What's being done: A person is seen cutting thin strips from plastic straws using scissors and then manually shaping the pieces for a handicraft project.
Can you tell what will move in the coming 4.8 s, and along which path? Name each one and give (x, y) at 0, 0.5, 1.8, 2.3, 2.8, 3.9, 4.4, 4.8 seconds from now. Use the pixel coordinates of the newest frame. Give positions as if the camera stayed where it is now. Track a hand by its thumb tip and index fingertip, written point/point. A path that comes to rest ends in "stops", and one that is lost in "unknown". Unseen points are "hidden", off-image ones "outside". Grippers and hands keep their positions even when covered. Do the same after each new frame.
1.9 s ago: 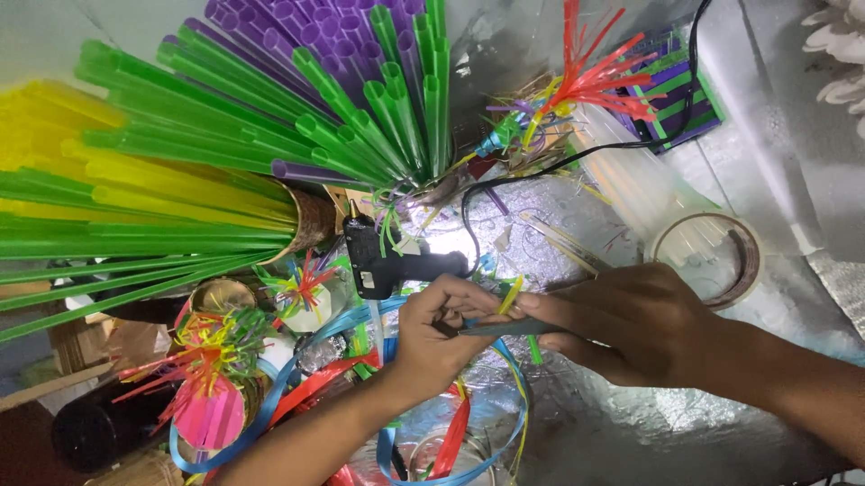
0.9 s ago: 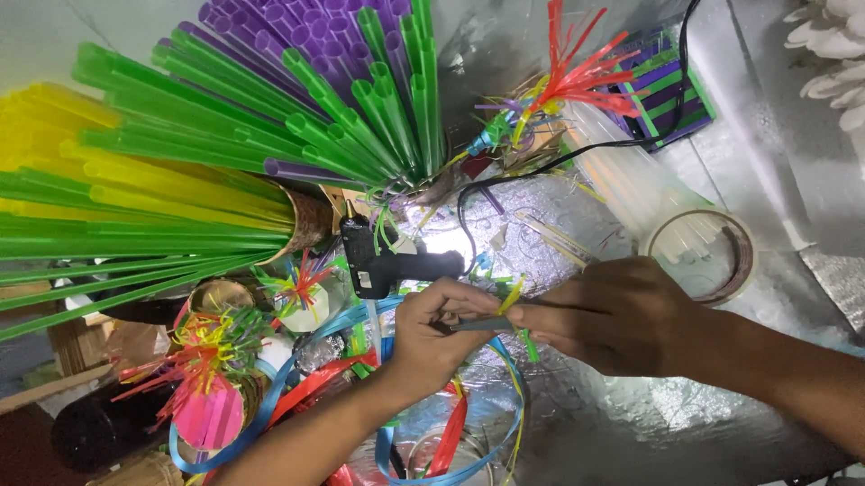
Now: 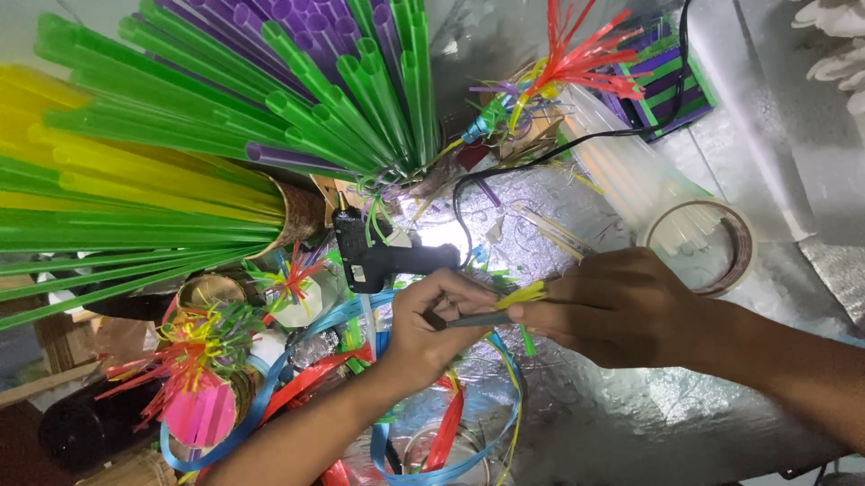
dark metal scissors: (506, 317) (525, 312) (503, 323) (501, 327) (505, 323) (527, 303) (532, 314) (530, 309)
fringed yellow straw piece: (514, 297) (498, 296) (512, 303) (510, 303) (508, 303) (508, 291) (486, 281) (498, 288)
left hand: (498, 321)/(488, 301) (485, 307)/(479, 299) (497, 328)/(490, 308) (499, 323)/(489, 311) (500, 327)/(496, 307) (491, 311)/(462, 298) (484, 293)/(477, 282) (494, 311)/(485, 285)
right hand: (534, 328)/(519, 318) (536, 327)/(533, 294) (532, 333)/(515, 321) (531, 333)/(512, 324) (529, 328)/(514, 320) (554, 298)/(516, 305) (553, 317)/(542, 302) (542, 319)/(525, 286)

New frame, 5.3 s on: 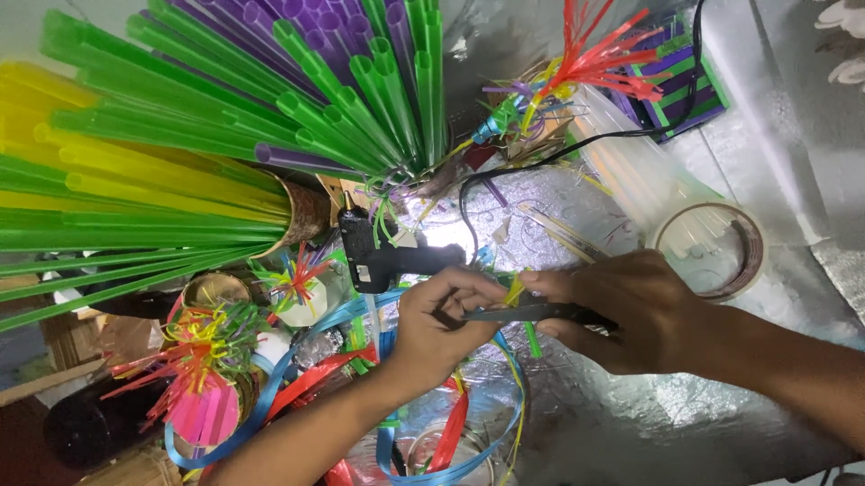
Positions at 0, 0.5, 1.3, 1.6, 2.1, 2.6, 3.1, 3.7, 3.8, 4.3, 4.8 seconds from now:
dark metal scissors: (541, 312) (528, 325) (524, 312) (528, 302) (555, 311) (550, 307) (530, 303) (538, 315) (537, 314) (515, 315) (526, 321)
left hand: (503, 317)/(498, 292) (510, 321)/(503, 297) (501, 318)/(461, 308) (504, 314)/(451, 316) (496, 305)/(486, 289) (488, 310)/(486, 291) (481, 305)/(481, 294) (488, 301)/(489, 293) (486, 299)/(487, 291) (487, 298)/(488, 290) (489, 305)/(493, 298)
right hand: (546, 327)/(534, 280) (541, 332)/(515, 310) (554, 313)/(519, 315) (556, 293)/(530, 302) (563, 322)/(556, 283) (559, 320)/(550, 279) (555, 311)/(537, 291) (554, 325)/(524, 290) (552, 323)/(523, 292) (557, 314)/(523, 307) (551, 327)/(524, 305)

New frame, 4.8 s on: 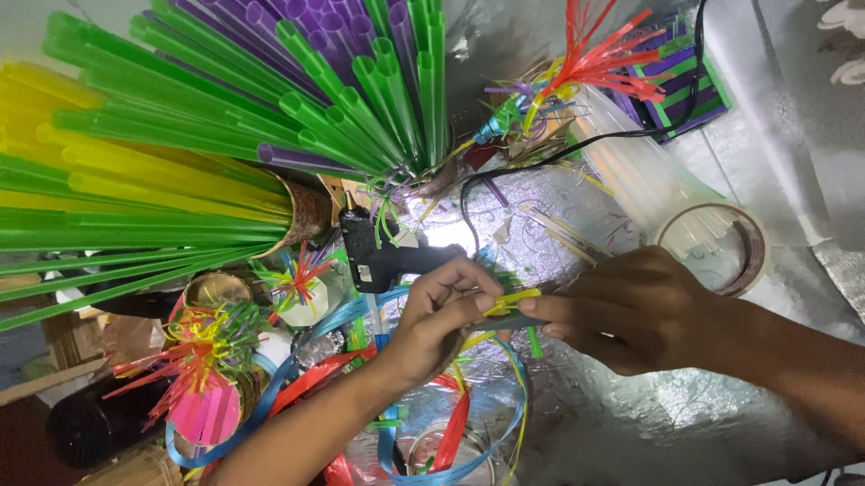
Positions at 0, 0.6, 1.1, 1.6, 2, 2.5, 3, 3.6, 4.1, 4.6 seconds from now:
dark metal scissors: (527, 321) (512, 335) (521, 330) (529, 330) (536, 323) (533, 323) (521, 327) (528, 344) (519, 347) (521, 328)
fringed yellow straw piece: (507, 301) (513, 318) (510, 313) (506, 314) (504, 311) (504, 312) (505, 307) (510, 319) (510, 324) (512, 309)
left hand: (490, 305)/(494, 299) (504, 319)/(513, 315) (499, 313)/(509, 311) (500, 317)/(509, 314) (498, 313)/(508, 311) (498, 310)/(507, 307) (495, 307)/(501, 303) (502, 318)/(513, 313) (503, 331)/(516, 322) (512, 340)/(510, 306)
right hand: (552, 327)/(525, 306) (556, 335)/(524, 327) (555, 337)/(532, 322) (550, 338)/(528, 312) (550, 334)/(529, 298) (548, 332)/(531, 298) (556, 319)/(531, 315) (551, 348)/(529, 328) (545, 349)/(518, 332) (548, 332)/(531, 318)

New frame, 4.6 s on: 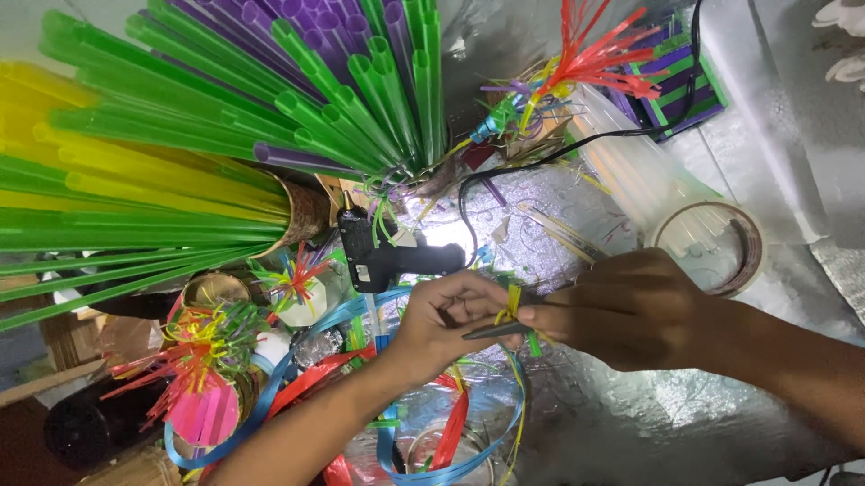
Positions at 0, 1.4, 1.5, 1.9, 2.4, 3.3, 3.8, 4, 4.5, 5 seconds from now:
dark metal scissors: (518, 327) (519, 325) (519, 326) (528, 323) (619, 275) (574, 303) (579, 303) (563, 318) (548, 316) (531, 338)
fringed yellow straw piece: (510, 308) (517, 309) (517, 310) (517, 311) (496, 304) (523, 322) (510, 306) stops
left hand: (510, 339)/(508, 305) (500, 321)/(476, 306) (499, 320)/(470, 305) (498, 324)/(459, 306) (486, 316)/(487, 310) (515, 333)/(523, 317) (501, 319)/(501, 306) (496, 314)/(492, 303) stops
right hand: (545, 331)/(528, 317) (567, 328)/(523, 323) (565, 331)/(523, 323) (553, 322)/(537, 315) (614, 286)/(625, 262) (549, 319)/(559, 288) (566, 324)/(560, 279) (559, 324)/(550, 291) (554, 324)/(542, 289) (551, 344)/(529, 321)

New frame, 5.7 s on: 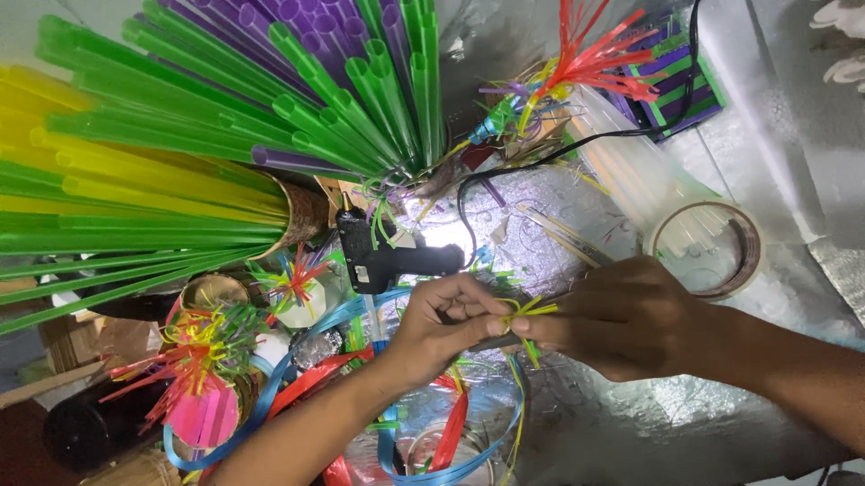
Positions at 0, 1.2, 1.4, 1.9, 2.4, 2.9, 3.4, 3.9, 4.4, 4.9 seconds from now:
dark metal scissors: (514, 339) (533, 316) (536, 324) (545, 317) (513, 324) (522, 326) (520, 329) (515, 326) (521, 333) (612, 255)
fringed yellow straw piece: (519, 315) (512, 309) (500, 300) (496, 293) (505, 307) (509, 309) (510, 317) stops
left hand: (504, 324)/(500, 315) (504, 334)/(482, 328) (496, 316)/(481, 311) (487, 305)/(482, 301) (501, 318)/(489, 306) (500, 319)/(490, 309) (498, 322)/(491, 315) (509, 336)/(491, 320) (504, 341)/(489, 328) (504, 332)/(487, 329)
right hand: (540, 341)/(521, 329) (559, 304)/(532, 309) (556, 315)/(548, 312) (559, 323)/(547, 297) (545, 325)/(521, 316) (548, 333)/(521, 312) (551, 334)/(522, 318) (556, 325)/(519, 317) (566, 336)/(514, 331) (612, 263)/(617, 235)

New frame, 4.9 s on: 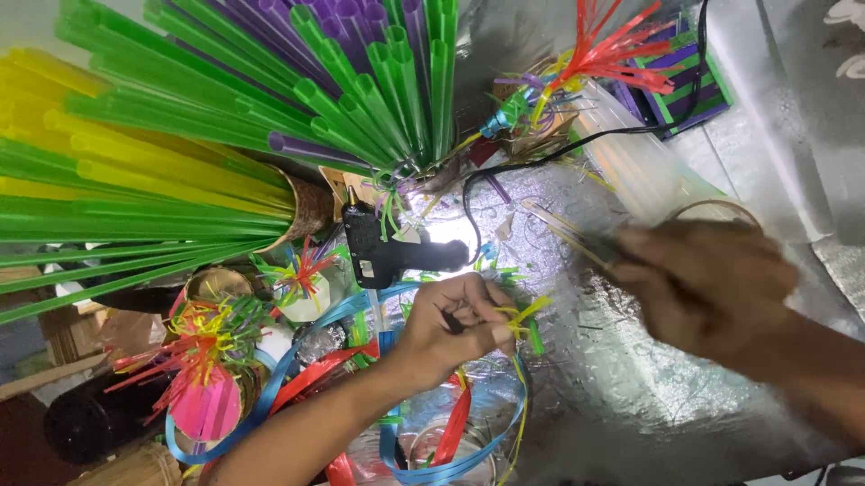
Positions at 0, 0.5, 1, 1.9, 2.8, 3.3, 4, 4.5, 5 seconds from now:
dark metal scissors: (619, 252) (567, 309) (567, 317) (583, 294) (546, 322) (530, 336) (527, 322) (546, 303) (543, 323)
fringed yellow straw piece: (522, 317) (505, 308) (515, 328) (518, 303) (513, 299) (517, 307) (514, 310) (507, 299) (502, 301)
left hand: (510, 329)/(492, 326) (495, 316)/(492, 310) (509, 319)/(521, 309) (515, 325)/(510, 309) (506, 315)/(490, 306) (509, 325)/(495, 316) (512, 338)/(487, 327) (506, 327)/(456, 309) (503, 315)/(454, 310)
right hand: (619, 261)/(624, 233) (555, 320)/(549, 280) (548, 320)/(540, 308) (557, 309)/(554, 274) (558, 328)/(540, 298) (548, 346)/(522, 314) (562, 318)/(519, 322) (575, 291)/(530, 303) (552, 332)/(531, 292)

